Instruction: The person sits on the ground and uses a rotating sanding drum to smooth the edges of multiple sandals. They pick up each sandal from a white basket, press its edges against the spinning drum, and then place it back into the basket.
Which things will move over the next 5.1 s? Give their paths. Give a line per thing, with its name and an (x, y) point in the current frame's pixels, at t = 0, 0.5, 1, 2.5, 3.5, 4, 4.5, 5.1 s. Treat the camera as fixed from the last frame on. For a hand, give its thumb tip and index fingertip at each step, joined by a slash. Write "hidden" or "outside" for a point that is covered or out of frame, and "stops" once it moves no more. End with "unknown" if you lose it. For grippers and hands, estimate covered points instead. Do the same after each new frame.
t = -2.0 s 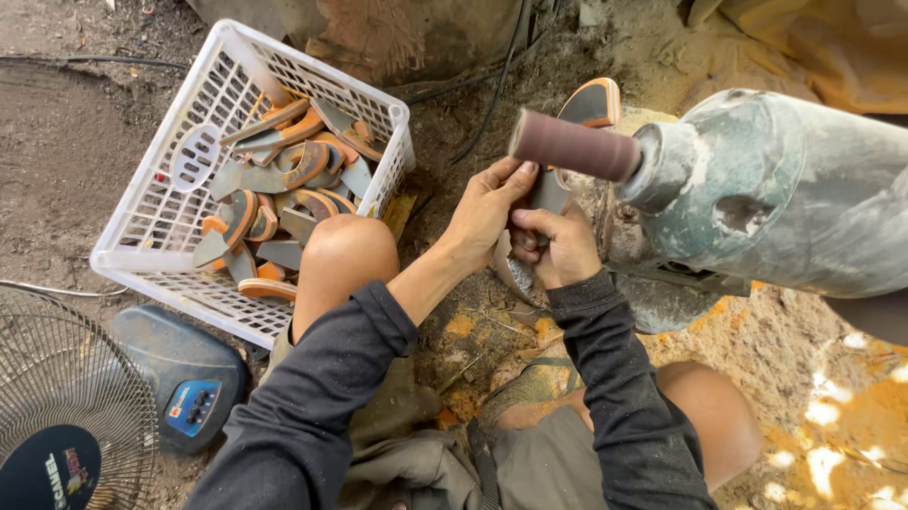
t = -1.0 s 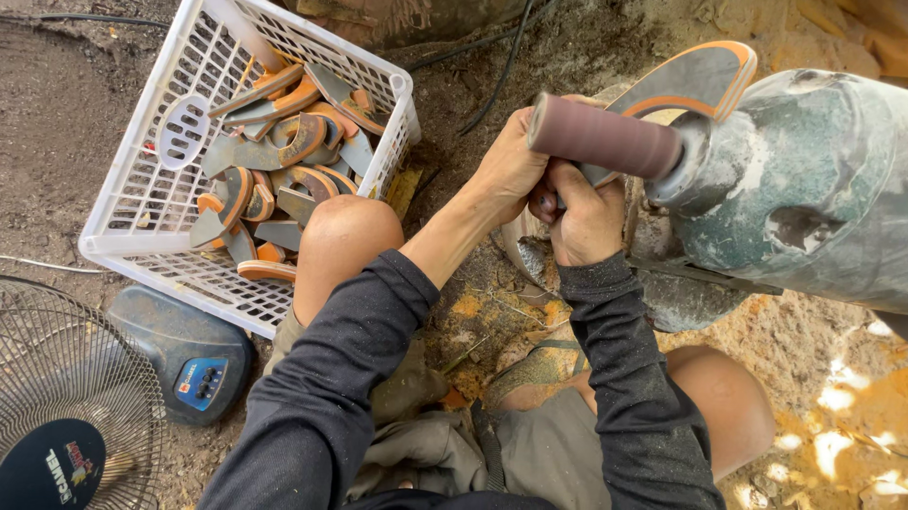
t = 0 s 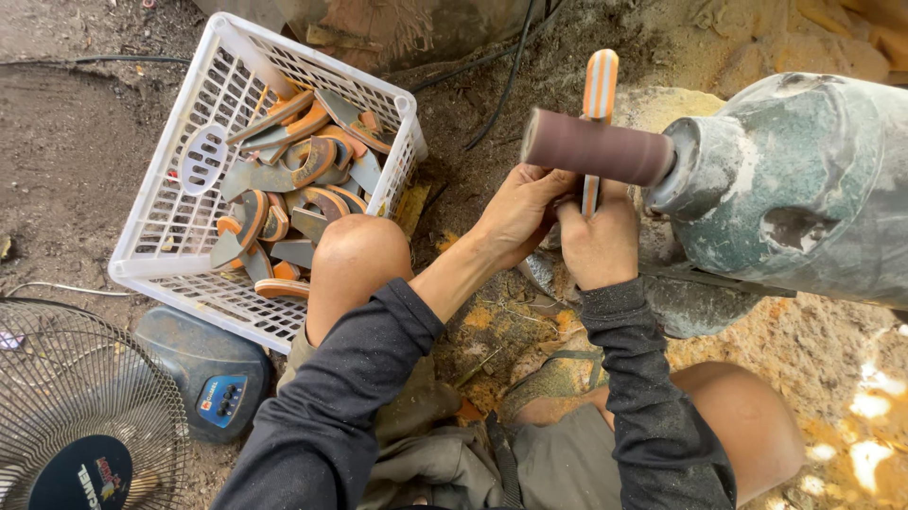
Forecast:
curved knife blank with orange and black handle: (597, 116) (603, 108) (601, 106) (561, 195) (607, 187) (604, 191) (587, 236) (596, 218)
left hand: (572, 165)/(588, 173) (585, 155)/(593, 150) (587, 157)/(592, 147) (497, 145)/(505, 135) (592, 137)/(605, 117) (588, 140)/(598, 129) (583, 190)/(604, 168) (589, 170)/(602, 168)
right hand: (572, 204)/(581, 188) (580, 191)/(580, 198) (585, 188)/(587, 177) (605, 247)/(591, 226) (567, 202)/(560, 211) (566, 199)/(562, 209) (550, 256)/(544, 279) (560, 234)/(559, 259)

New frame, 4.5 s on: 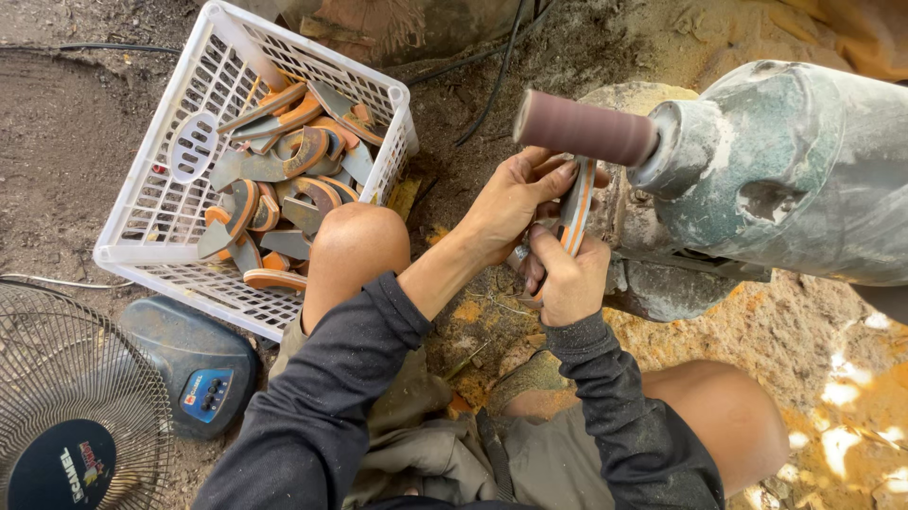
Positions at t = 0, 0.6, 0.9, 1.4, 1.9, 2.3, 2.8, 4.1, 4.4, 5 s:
curved knife blank with orange and black handle: (575, 210) (583, 193) (588, 173) (592, 167) (583, 201) (576, 231) (590, 191) (580, 185) (588, 167) (590, 171)
left hand: (571, 166)/(590, 147) (576, 149)/(588, 149) (580, 122)/(593, 108) (583, 109)/(598, 94) (579, 153)/(593, 153) (574, 197)/(591, 173) (584, 144)/(596, 148) (577, 141)/(597, 138) (590, 110)/(600, 93) (584, 128)/(603, 112)
right hand: (539, 229)/(534, 250) (549, 208)/(548, 231) (553, 188)/(550, 206) (560, 176)/(556, 189) (547, 217)/(547, 243) (537, 257)/(542, 285) (556, 204)/(555, 230) (565, 206)/(571, 229) (569, 183)/(571, 196) (572, 200)/(580, 226)

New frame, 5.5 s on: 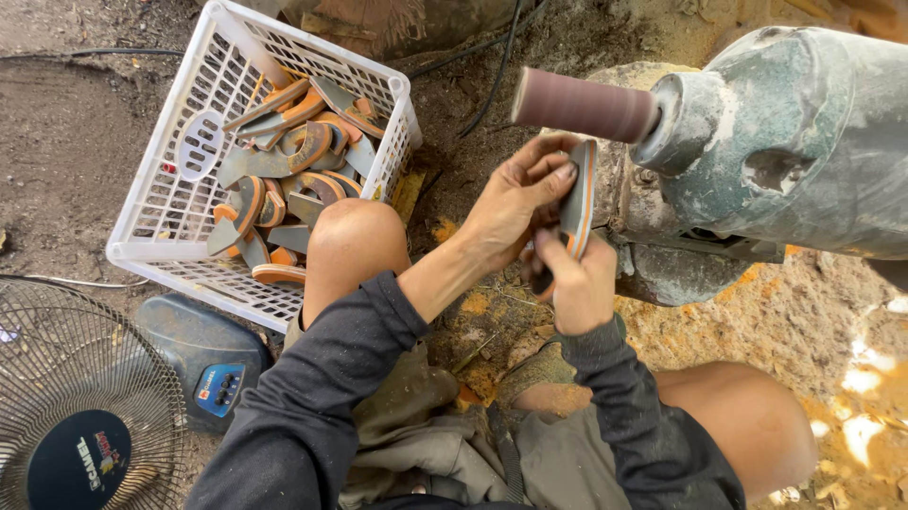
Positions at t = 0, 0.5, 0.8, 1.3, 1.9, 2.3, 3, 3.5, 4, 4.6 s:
curved knife blank with orange and black handle: (576, 205) (574, 153) (570, 160) (559, 221) (574, 199) (583, 151) (572, 194) (570, 205) (564, 231) (593, 154)
left hand: (570, 172)/(581, 146) (567, 84)/(581, 71) (564, 109)/(579, 88) (552, 171)/(561, 151) (571, 129)/(585, 140) (572, 87)/(586, 72) (569, 129)/(588, 139) (570, 154)/(591, 129) (563, 171)/(596, 156) (582, 107)/(591, 119)
right hand: (547, 236)/(538, 252) (556, 142)/(549, 150) (554, 156)/(551, 170) (582, 195)/(565, 204) (587, 156)/(565, 152) (598, 114)/(567, 118) (590, 161)/(562, 164) (598, 174)/(555, 183) (599, 196)/(564, 213) (613, 131)/(588, 133)

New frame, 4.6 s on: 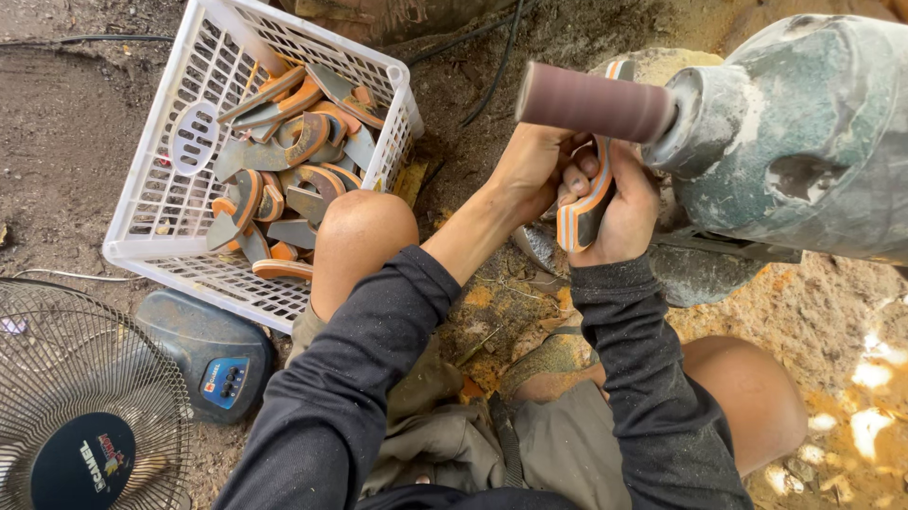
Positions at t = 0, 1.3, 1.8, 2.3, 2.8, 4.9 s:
curved knife blank with orange and black handle: (602, 163) (553, 209) (559, 156) (542, 192) (550, 284) hidden
white plastic basket: (265, 163) (265, 163) (265, 163) (265, 163) (265, 163) (247, 157)
left hand: (591, 113)/(600, 125) (542, 155)/(549, 114) (554, 106)/(564, 69) (545, 139)/(553, 99) (522, 206)/(530, 189) (400, 35)/(362, 44)
right hand: (624, 141)/(597, 142) (576, 194)/(527, 193) (580, 135)/(536, 136) (563, 178)/(522, 185) (547, 293)/(546, 277) (521, 265)/(520, 253)

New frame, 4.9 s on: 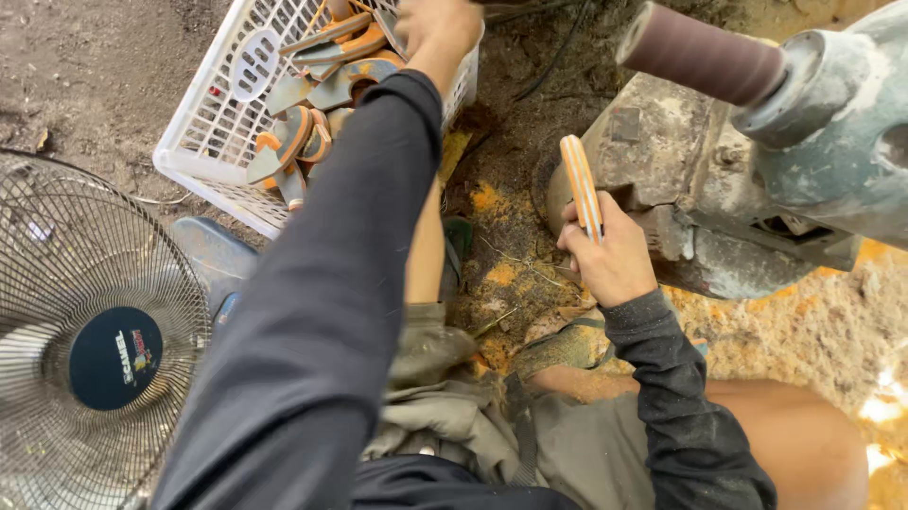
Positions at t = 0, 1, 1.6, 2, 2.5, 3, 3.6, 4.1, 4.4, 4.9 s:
curved knife blank with orange and brown handle: (582, 191) (576, 211) (621, 190) (629, 185) (637, 183) (625, 179) (627, 170) (644, 128) (660, 83) (651, 106)
white plastic basket: (305, 92) (361, 124) (354, 117) stops
left hand: outside (529, 162)/(516, 144) (625, 144)/(648, 145) (636, 139)/(659, 141) (642, 135)/(671, 129) (624, 131)/(655, 118) (631, 112)/(659, 107) (644, 59)/(653, 76) (650, 23)/(668, 34) (645, 40)/(656, 51)
right hand: (571, 231)/(571, 221) (565, 253)/(565, 241) (566, 230)/(569, 220) (574, 215)/(574, 214) (580, 215)/(578, 215) (572, 216)/(567, 215) (570, 210)/(567, 215) (600, 173)/(590, 190) (617, 141)/(606, 154) (605, 154)/(602, 171)

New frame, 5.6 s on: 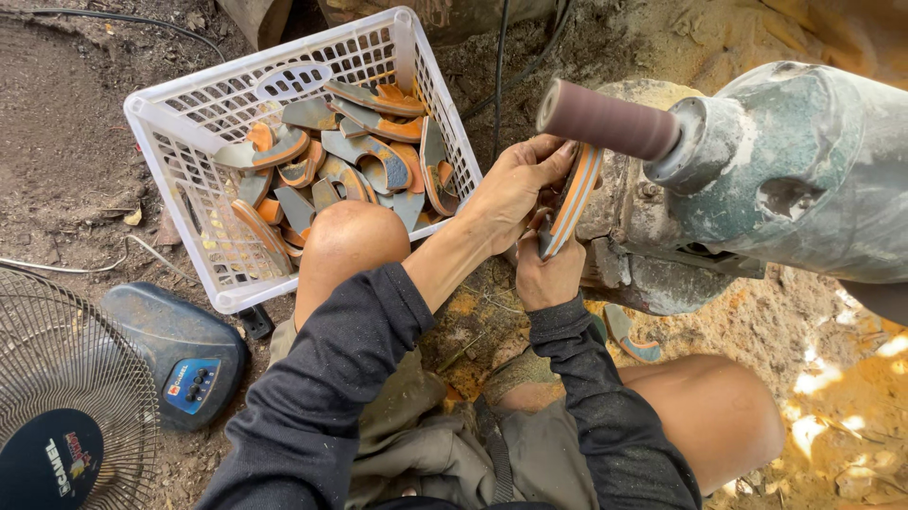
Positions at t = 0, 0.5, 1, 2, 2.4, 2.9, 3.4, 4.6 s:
curved knife blank with orange and brown handle: (570, 201) (582, 206) (561, 200) (561, 192) (573, 150) (576, 146) (557, 197) (546, 203)
left hand: (570, 147)/(590, 151) (579, 170)/(598, 166) (577, 160)/(588, 151) (564, 122)/(576, 117) (566, 68)/(575, 80) (572, 61)/(582, 75) (567, 131)/(582, 130) (562, 145)/(574, 140)
right hand: (533, 232)/(533, 228) (533, 226)/(538, 235) (488, 217)/(490, 206) (519, 215)/(512, 227) (540, 179)/(532, 194) (542, 175)/(534, 190) (508, 215)/(496, 223) (481, 215)/(465, 211)

